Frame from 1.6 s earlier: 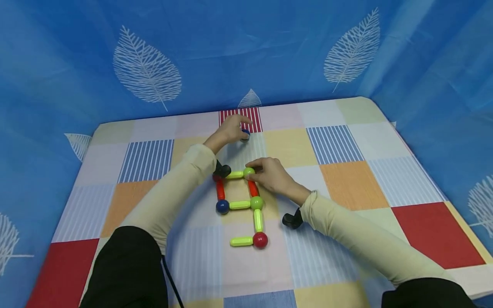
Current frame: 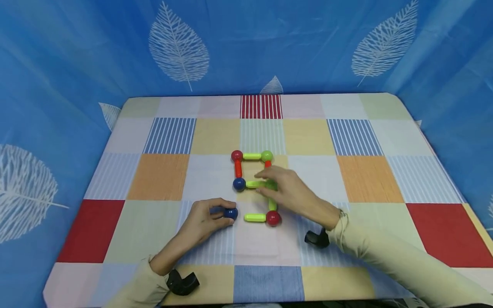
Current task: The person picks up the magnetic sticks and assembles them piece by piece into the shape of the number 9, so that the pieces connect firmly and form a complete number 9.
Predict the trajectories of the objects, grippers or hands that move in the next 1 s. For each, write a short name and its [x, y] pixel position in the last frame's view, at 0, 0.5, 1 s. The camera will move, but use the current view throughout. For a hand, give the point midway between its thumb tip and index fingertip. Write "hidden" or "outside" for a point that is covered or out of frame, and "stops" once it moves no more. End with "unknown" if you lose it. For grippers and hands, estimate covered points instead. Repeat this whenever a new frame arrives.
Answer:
blue magnetic ball: [230, 214] [233, 218] [238, 221]
left hand: [237, 216] [237, 221] [244, 223]
right hand: [258, 183] [253, 220] [255, 221]

